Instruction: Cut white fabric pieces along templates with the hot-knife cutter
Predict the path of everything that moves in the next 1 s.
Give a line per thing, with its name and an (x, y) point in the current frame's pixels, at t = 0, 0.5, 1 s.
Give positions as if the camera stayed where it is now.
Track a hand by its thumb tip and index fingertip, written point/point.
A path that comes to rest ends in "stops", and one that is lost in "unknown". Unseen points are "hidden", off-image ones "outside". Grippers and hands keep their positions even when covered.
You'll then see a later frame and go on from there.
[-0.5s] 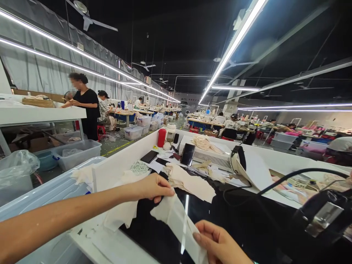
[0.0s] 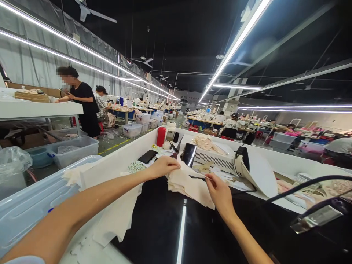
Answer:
white fabric piece: (190, 171) (188, 183) (185, 182)
left hand: (179, 168)/(181, 169) (177, 181)/(178, 182) (186, 173)/(188, 171)
right hand: (207, 178)/(204, 177) (211, 196)/(200, 187) (191, 187)/(188, 183)

